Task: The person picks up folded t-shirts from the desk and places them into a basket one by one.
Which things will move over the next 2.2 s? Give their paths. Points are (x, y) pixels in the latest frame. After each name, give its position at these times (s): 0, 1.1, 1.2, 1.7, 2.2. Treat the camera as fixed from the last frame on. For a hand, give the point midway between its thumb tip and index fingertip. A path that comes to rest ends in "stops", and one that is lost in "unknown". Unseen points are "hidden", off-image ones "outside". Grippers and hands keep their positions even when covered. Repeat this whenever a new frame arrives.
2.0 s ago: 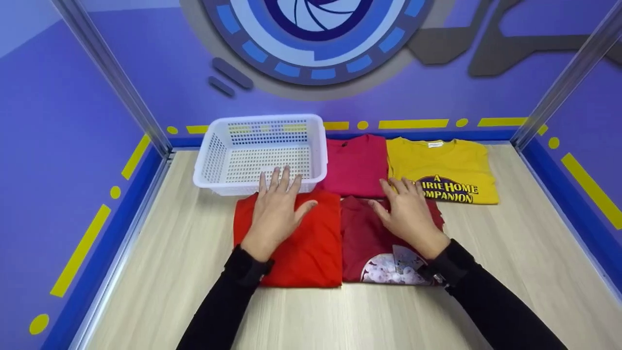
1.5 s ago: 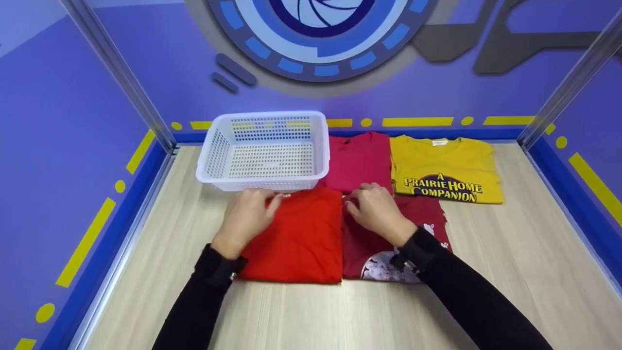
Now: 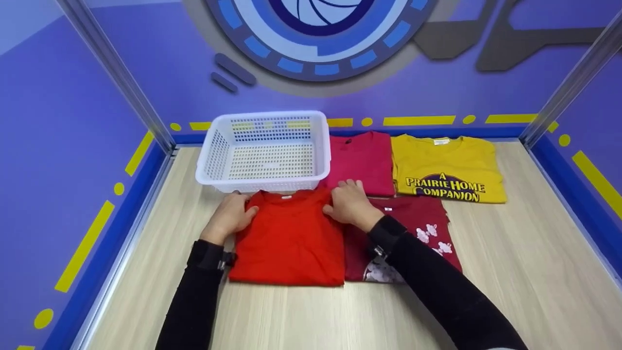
bright red folded t-shirt: (288, 238) (288, 222) (287, 216) (268, 180) (254, 160)
left hand: (260, 206) (250, 200) (248, 195) (224, 163) (212, 137)
right hand: (335, 212) (339, 194) (338, 193) (327, 165) (307, 138)

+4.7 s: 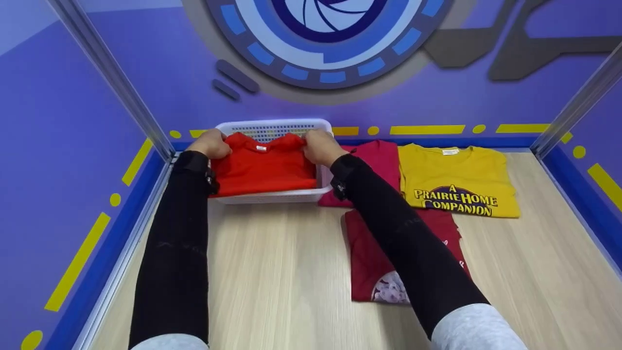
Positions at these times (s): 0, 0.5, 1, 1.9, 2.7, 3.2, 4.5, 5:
bright red folded t-shirt: (265, 168) (267, 164) (272, 165) (276, 166) (289, 174) stops
maroon folded t-shirt with floral print: (378, 257) (378, 257) (378, 257) (378, 257) (378, 257) (408, 256) (366, 256) (354, 256)
left hand: (232, 152) (235, 154) (245, 150) (264, 179) (351, 229) (371, 246) (335, 245) (322, 243)
right hand: (307, 151) (311, 149) (312, 148) (300, 178) (376, 214) (435, 234) (398, 235) (387, 232)

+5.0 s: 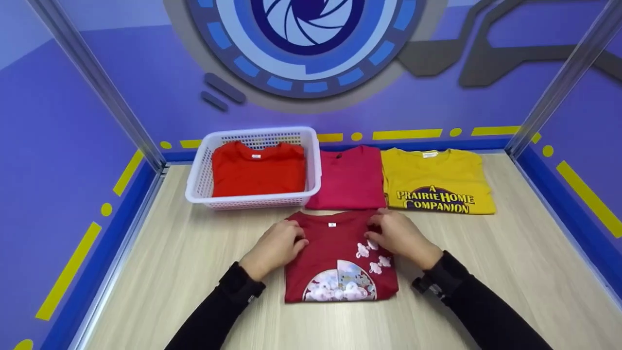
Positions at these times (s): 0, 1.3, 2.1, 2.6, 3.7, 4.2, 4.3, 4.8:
maroon folded t-shirt with floral print: (340, 256) (338, 256) (307, 221) (262, 190) (252, 174) (258, 172) stops
left hand: (309, 245) (300, 232) (267, 198) (217, 170) (221, 153) (225, 162) (225, 163) (228, 155)
right hand: (371, 232) (374, 221) (352, 198) (313, 176) (299, 154) (300, 161) (300, 160) (301, 155)

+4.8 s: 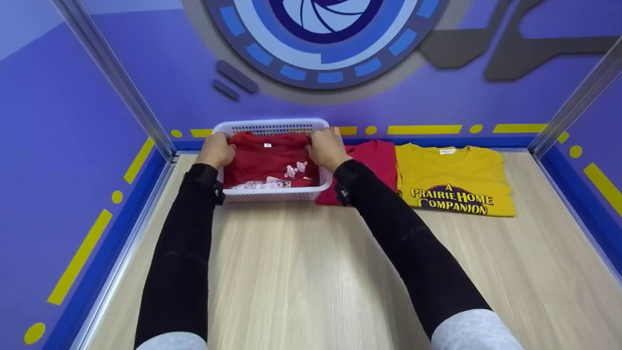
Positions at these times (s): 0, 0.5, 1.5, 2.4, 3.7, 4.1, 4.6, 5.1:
yellow folded t-shirt with lettering: (454, 180) (454, 180) (454, 180) (454, 180) (453, 186) (460, 205) (464, 228) (462, 234)
left hand: (238, 146) (239, 139) (250, 188) (307, 181) (369, 231) (370, 236) (391, 247) (424, 232)
right hand: (312, 148) (315, 146) (303, 185) (325, 175) (446, 192) (450, 212) (453, 234) (484, 227)

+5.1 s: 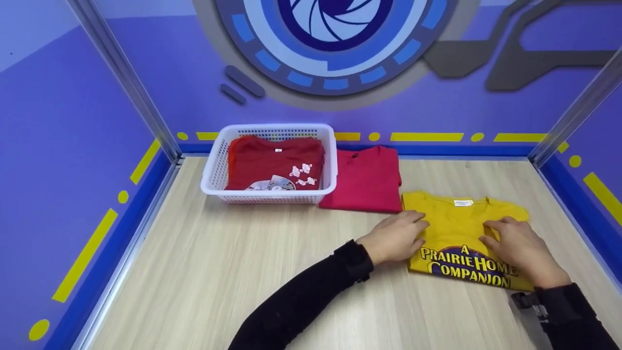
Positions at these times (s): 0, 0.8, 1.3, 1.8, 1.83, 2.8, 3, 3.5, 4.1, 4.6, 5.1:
yellow folded t-shirt with lettering: (465, 239) (465, 264) (438, 265) (390, 258) (388, 257) (371, 255) (370, 255) (370, 254) (371, 255) (369, 245) (342, 191)
left hand: (427, 237) (422, 268) (395, 271) (351, 264) (349, 264) (326, 224) (322, 219) (323, 223) (325, 220) (319, 212) (283, 172)
right hand: (486, 233) (482, 256) (452, 258) (408, 251) (405, 251) (410, 222) (420, 216) (413, 221) (413, 220) (417, 207) (400, 174)

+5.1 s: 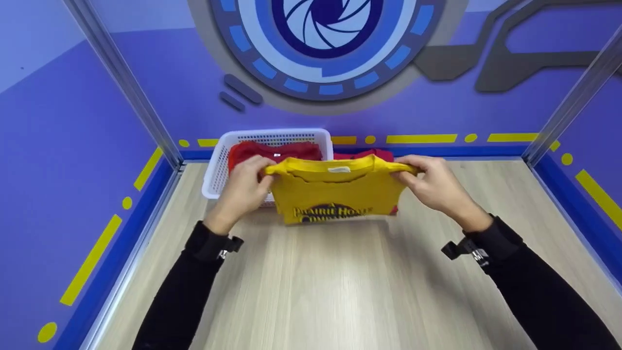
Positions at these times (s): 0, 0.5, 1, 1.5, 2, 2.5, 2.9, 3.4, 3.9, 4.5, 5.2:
yellow folded t-shirt with lettering: (336, 192) (281, 175) (266, 169) (272, 172) (272, 169) stops
left hand: (280, 175) (226, 149) (220, 139) (230, 154) (231, 161) (233, 154) (242, 150) (255, 162) (254, 182) (284, 185) (352, 205)
right hand: (393, 174) (335, 149) (314, 139) (315, 151) (315, 152) (316, 149) (314, 147) (313, 167) (302, 182) (314, 185) (379, 191)

